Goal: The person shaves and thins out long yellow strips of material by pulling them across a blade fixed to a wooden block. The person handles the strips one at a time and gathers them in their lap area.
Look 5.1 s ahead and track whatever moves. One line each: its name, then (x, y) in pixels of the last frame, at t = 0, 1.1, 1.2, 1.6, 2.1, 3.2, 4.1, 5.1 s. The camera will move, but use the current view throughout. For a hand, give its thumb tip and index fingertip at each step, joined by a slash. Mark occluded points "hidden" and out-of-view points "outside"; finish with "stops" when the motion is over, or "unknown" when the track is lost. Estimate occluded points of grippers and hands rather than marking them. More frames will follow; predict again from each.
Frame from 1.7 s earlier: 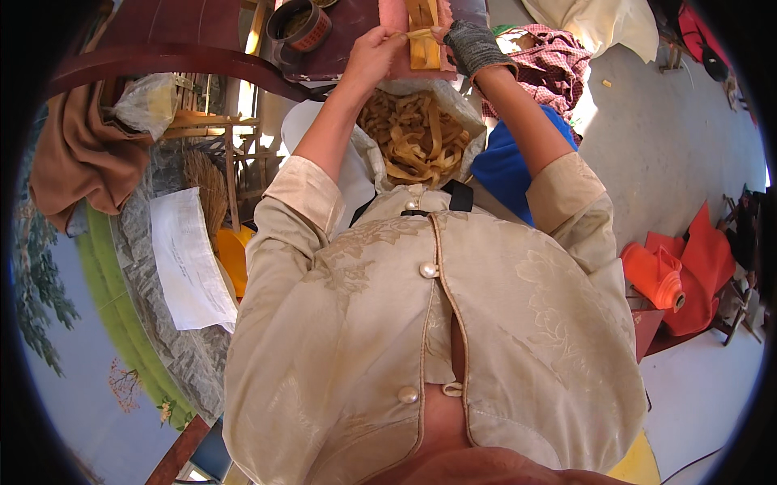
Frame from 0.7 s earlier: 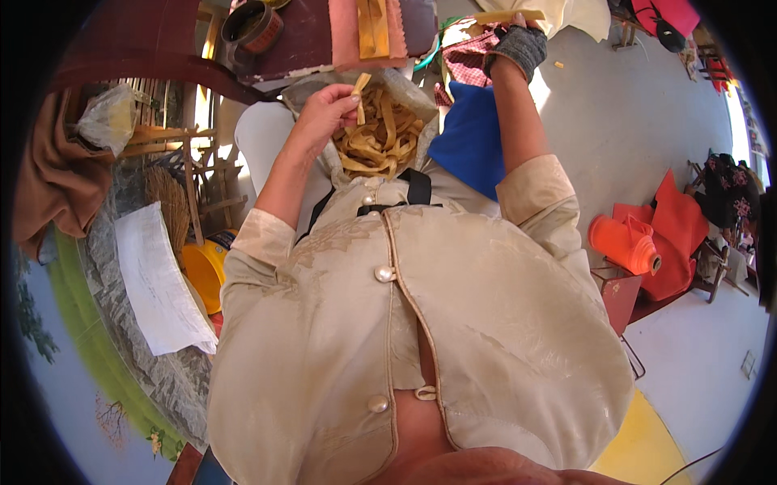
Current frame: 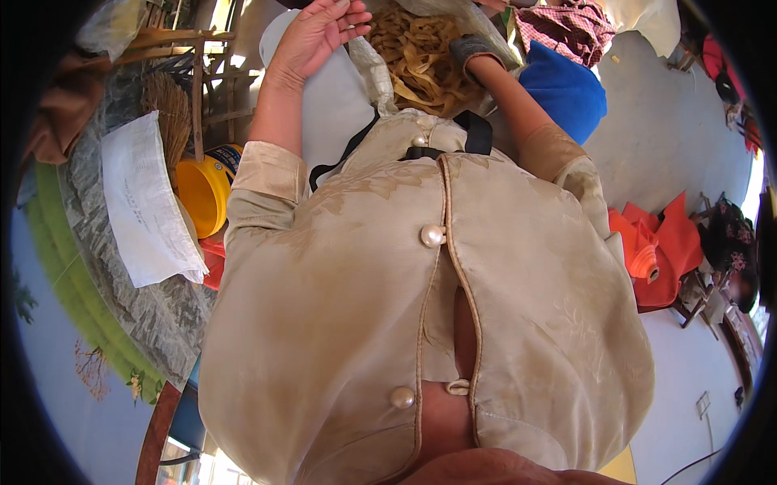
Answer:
long yellow strip: hidden (537, 49) (545, 79) (483, 74) (426, 24) (477, 20) (493, 17) (468, 28)
left hand: (342, 1)/outside (417, 36)/(442, 74) (431, 36)/(462, 82) outside (433, 51)/(444, 51) (463, 18)/(472, 4) (496, 7)/(493, 3) (459, 31)/(471, 11)

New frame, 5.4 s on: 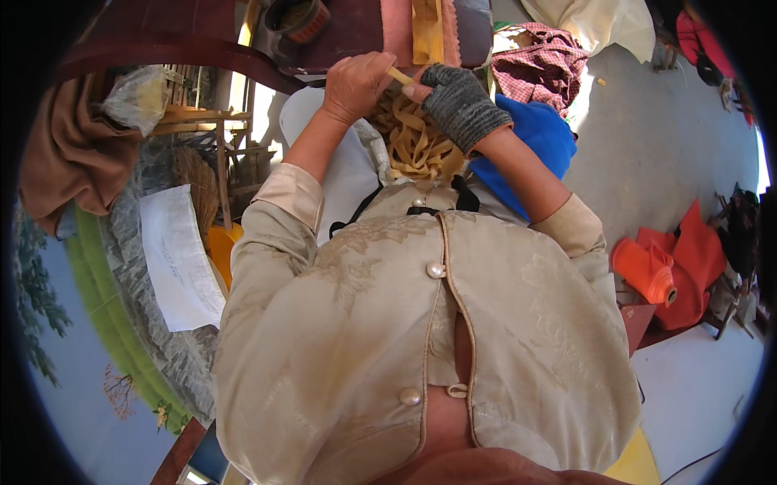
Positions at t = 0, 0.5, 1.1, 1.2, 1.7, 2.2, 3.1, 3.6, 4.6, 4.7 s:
long yellow strip: (402, 76) (426, 33) (417, 55) (390, 73) (419, 79) (404, 77) (430, 59) (411, 82) (432, 42) (443, 49)
left hand: (392, 72)/(394, 59) (405, 34)/(405, 26) (410, 77)/(414, 70) (411, 83)/(431, 91) (421, 94)/(433, 88) (398, 77)/(414, 72) (394, 61)/(397, 55) (404, 84)/(399, 80) (411, 38)/(403, 37) (409, 52)/(401, 49)
right hand: (405, 94)/(417, 85) (437, 42)/(447, 34) (428, 64)/(436, 60) (409, 82)/(412, 74) (420, 73)/(420, 71) (410, 93)/(417, 76) (466, 45)/(464, 51) (411, 82)/(419, 82) (439, 46)/(449, 40) (448, 48)/(458, 48)

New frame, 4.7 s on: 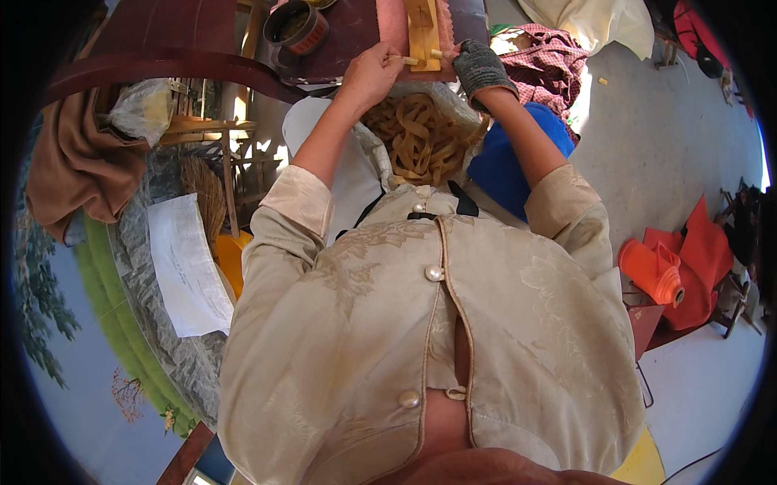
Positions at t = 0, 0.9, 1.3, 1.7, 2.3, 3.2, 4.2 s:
long yellow strip: (437, 55) (412, 91) (400, 89) (408, 92) (439, 78) (403, 75) (421, 55)
left hand: (403, 59)/(396, 57) (398, 103)/(408, 92) (393, 83)/(403, 74) (402, 84)/(412, 76) (410, 84)/(413, 84) (391, 72)/(390, 64) (414, 85)/(418, 86)
right hand: (442, 54)/(453, 53) (413, 88)/(413, 83) (401, 106)/(408, 87) (417, 101)/(416, 91) (472, 42)/(462, 57) (410, 86)/(416, 87) (434, 64)/(438, 57)

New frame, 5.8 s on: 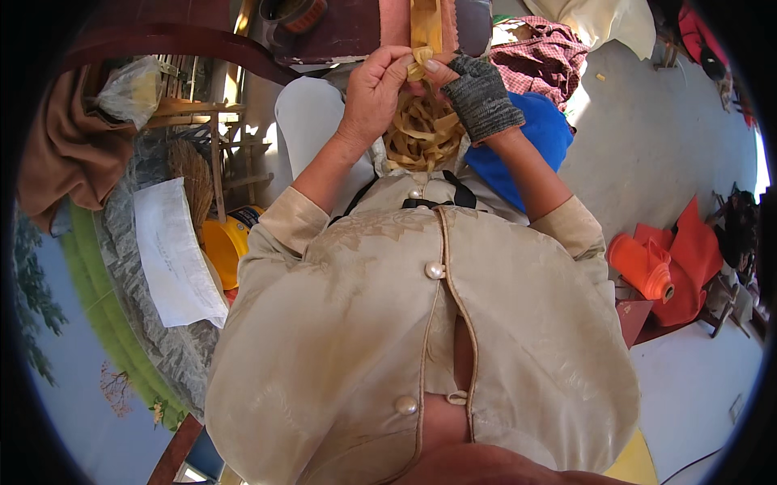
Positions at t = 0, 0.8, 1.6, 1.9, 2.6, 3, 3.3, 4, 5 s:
long yellow strip: (420, 62) (425, 107) (402, 65) (425, 46) (429, 30) (406, 49) (388, 92) (402, 77) (418, 64)
left hand: (417, 63)/(416, 63) (417, 108)/(421, 84) (390, 65)/(393, 49) (407, 43)/(411, 40) (410, 25)/(407, 22) (420, 84)/(435, 94) (395, 79)/(409, 73) (402, 76)/(403, 66) (398, 66)/(395, 51)
right hand: (427, 62)/(424, 79) (414, 108)/(420, 105) (411, 79)/(416, 76) (435, 53)/(447, 50) (441, 40)/(444, 31) (411, 62)/(416, 55) (398, 114)/(398, 107) (407, 85)/(411, 80) (444, 62)/(448, 59)

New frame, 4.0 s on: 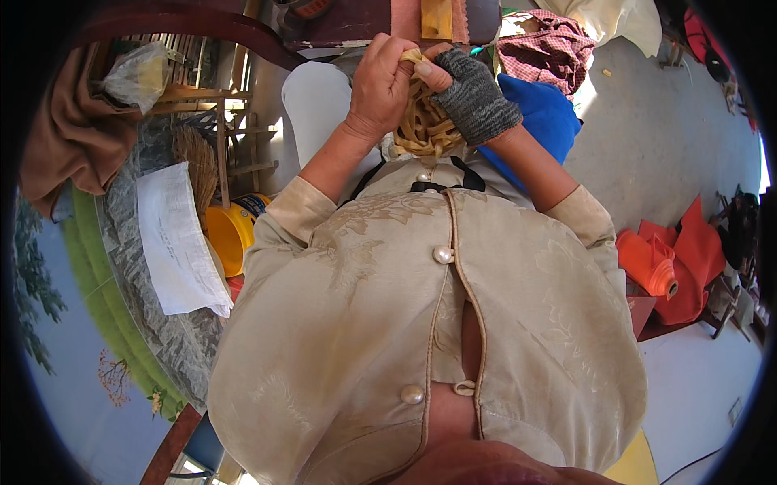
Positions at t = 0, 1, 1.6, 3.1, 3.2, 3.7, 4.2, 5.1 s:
long yellow strip: (414, 58) (429, 47) (403, 74) (392, 65) (403, 63) (419, 68) (424, 51) (435, 42)
left hand: (414, 58)/(415, 48) (410, 48)/(408, 33) (389, 60)/(389, 55) (422, 57)/(442, 61) (416, 58)/(432, 59) (397, 50)/(412, 36) (414, 46)/(417, 34) (406, 46)/(404, 26)
right hand: (419, 65)/(423, 62) (455, 47)/(459, 45) (406, 93)/(417, 87) (408, 73)/(409, 63) (408, 77)/(408, 71) (416, 67)/(413, 76) (432, 61)/(434, 48) (460, 30)/(464, 40)

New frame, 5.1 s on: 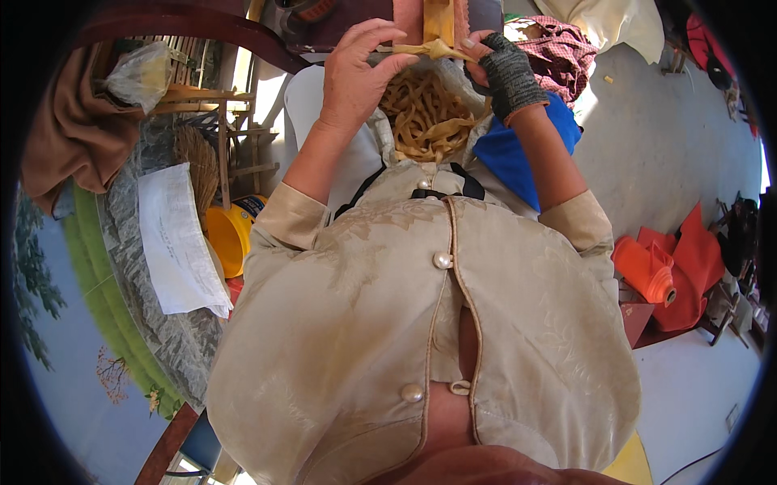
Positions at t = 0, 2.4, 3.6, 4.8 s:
long yellow strip: (437, 50) (513, 75) (432, 81) (438, 60)
left hand: (408, 54)/(406, 33) (433, 95)/(416, 123) (430, 103)/(444, 103) (433, 64)/(438, 57)
right hand: (462, 38)/(466, 48) (700, 48)/(676, 46) (441, 68)/(439, 68) (443, 60)/(439, 60)

